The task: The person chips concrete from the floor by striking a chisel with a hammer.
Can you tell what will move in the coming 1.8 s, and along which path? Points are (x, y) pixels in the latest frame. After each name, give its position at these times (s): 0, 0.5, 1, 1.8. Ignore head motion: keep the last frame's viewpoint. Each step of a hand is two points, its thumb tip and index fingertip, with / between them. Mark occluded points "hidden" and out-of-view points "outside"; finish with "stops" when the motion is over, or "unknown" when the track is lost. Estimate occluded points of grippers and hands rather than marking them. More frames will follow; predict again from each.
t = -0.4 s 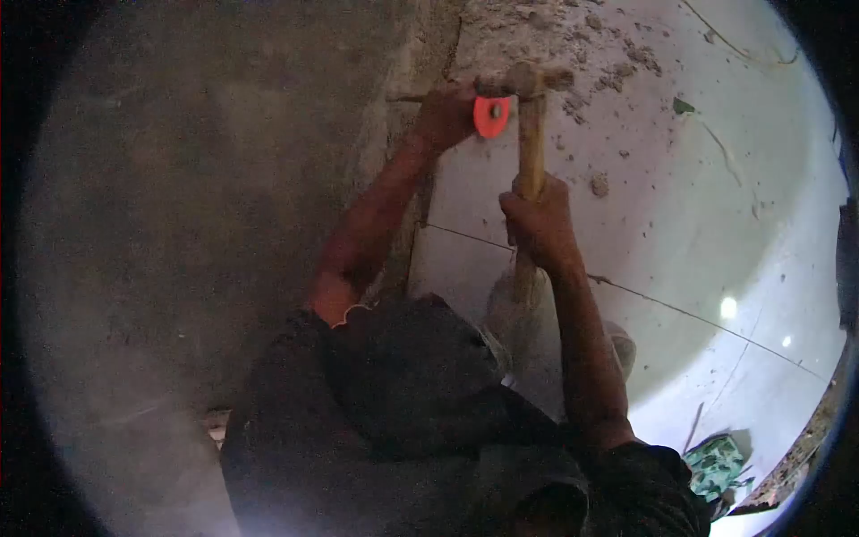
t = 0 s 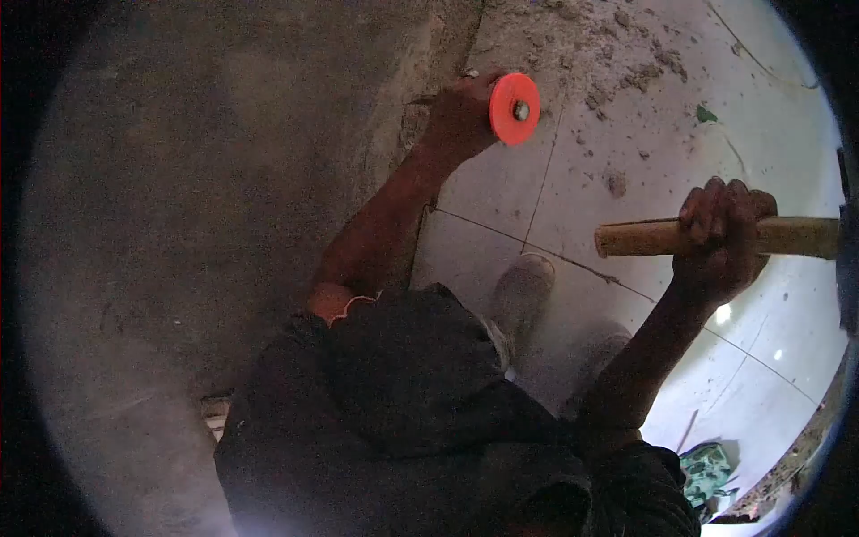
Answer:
wooden-handled hammer: (768, 236) (731, 301) (662, 236) (778, 337)
chisel with orange hand guard: (495, 109) (476, 99) (464, 92) (461, 91)
left hand: (515, 113)/(509, 85) (501, 106)/(492, 76) (495, 100)/(483, 63) (485, 103)/(475, 71)
right hand: (740, 192)/(741, 214) (682, 265)/(686, 255) (572, 211)/(583, 210) (628, 262)/(635, 250)

